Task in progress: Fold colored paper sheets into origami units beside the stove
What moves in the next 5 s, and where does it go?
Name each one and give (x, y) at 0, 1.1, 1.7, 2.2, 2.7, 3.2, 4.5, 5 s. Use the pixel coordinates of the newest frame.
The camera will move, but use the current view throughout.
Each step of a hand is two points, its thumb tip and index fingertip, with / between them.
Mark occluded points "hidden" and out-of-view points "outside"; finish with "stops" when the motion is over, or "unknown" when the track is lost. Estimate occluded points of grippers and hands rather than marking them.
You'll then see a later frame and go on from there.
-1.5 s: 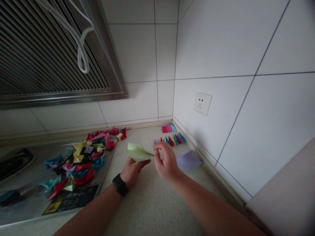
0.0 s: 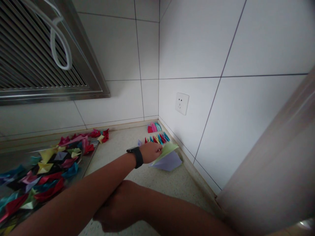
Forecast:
light green paper airplane: (166, 151) (170, 157) (168, 154) (164, 150) (166, 154) (167, 157) stops
left hand: (162, 152)/(159, 155) (162, 161)/(161, 157) (161, 156)/(161, 154) (155, 156)/(154, 149) (158, 161)/(157, 149) (158, 162)/(159, 150) (160, 162)/(160, 153) (152, 167)/(155, 159)
right hand: (104, 221)/(101, 214) (106, 229)/(102, 222) (98, 226)/(101, 210) (110, 224)/(111, 226) (112, 220)/(109, 224) (109, 233)/(108, 223) (114, 206)/(109, 198) (173, 139)/(174, 136)

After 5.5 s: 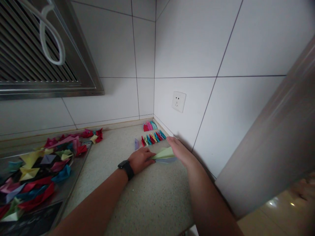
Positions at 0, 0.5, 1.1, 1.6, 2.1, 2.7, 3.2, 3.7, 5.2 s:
right hand: (169, 139)/(168, 137) (167, 157)/(164, 153) (168, 156)/(164, 152) (168, 156)/(163, 153) (167, 157)/(164, 153) (165, 153)/(162, 147) (169, 154)/(164, 150) (165, 153)/(163, 148) (168, 156)/(162, 151)

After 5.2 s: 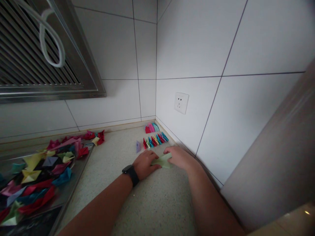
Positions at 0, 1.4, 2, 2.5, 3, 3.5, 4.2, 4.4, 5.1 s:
pink paper airplane: (69, 142) (69, 142) (69, 142) (69, 142) (69, 142) (69, 142) (69, 142) (70, 140) (100, 142)
left hand: (161, 167)/(159, 161) (163, 167)/(160, 161) (164, 165)/(160, 157) (159, 165)/(157, 161) (115, 175)/(117, 175) (112, 173)/(113, 175) (62, 143)/(58, 146) (63, 147)/(57, 148) unknown
right hand: (171, 159)/(164, 153) (169, 159)/(164, 154) (163, 146)/(163, 146) (159, 145)/(159, 146) (128, 174)/(126, 175) (120, 180)/(120, 180) (120, 189)/(117, 188) stops

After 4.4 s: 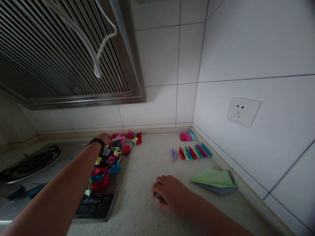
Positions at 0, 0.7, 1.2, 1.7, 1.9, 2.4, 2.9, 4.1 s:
pink paper airplane: (117, 138) (139, 144) (166, 151) (170, 154) (170, 154) (166, 155) (168, 154) (164, 154)
right hand: (160, 200)/(156, 196) (159, 200)/(155, 195) (175, 163)/(174, 161) (169, 167)/(169, 163) (169, 167)/(169, 163) (169, 167)/(171, 163) (170, 166)/(171, 161) (170, 164)/(169, 164)

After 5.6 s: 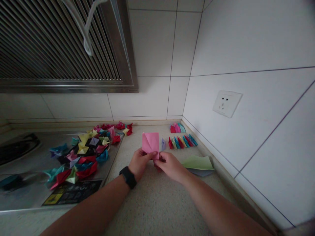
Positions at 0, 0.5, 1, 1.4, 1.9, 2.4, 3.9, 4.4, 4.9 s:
pink paper airplane: (152, 145) (151, 151) (152, 153) (152, 156) (159, 146) (162, 144) (193, 153) (194, 160) (193, 161)
left hand: (156, 152)/(156, 153) (148, 146)/(146, 146) (146, 145)/(143, 144) (147, 145)/(147, 143) (154, 151)/(155, 146) (155, 153)/(158, 150) (159, 158)/(162, 157) (160, 159)/(163, 161) (160, 161)/(163, 163)
right hand: (154, 161)/(155, 163) (154, 167)/(157, 168) (156, 170)/(158, 169) (157, 160)/(158, 162) (161, 150)/(159, 150) (162, 148)/(162, 147) (202, 146)/(198, 145) (204, 154)/(200, 153) (205, 159)/(201, 155)

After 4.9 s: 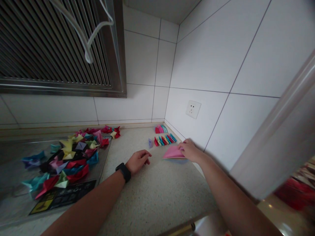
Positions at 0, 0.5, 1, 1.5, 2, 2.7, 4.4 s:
left hand: (149, 155)/(152, 157) (151, 156)/(152, 158) (150, 156)/(152, 159) (150, 157)/(152, 159) (149, 156)/(152, 158) (148, 155)/(152, 157) (84, 130)/(79, 131)
right hand: (182, 150)/(179, 148) (175, 155)/(173, 156) (176, 156)/(175, 156) (175, 156)/(175, 156) (174, 156)/(174, 155) (156, 143)/(155, 143) (136, 151)/(137, 154)

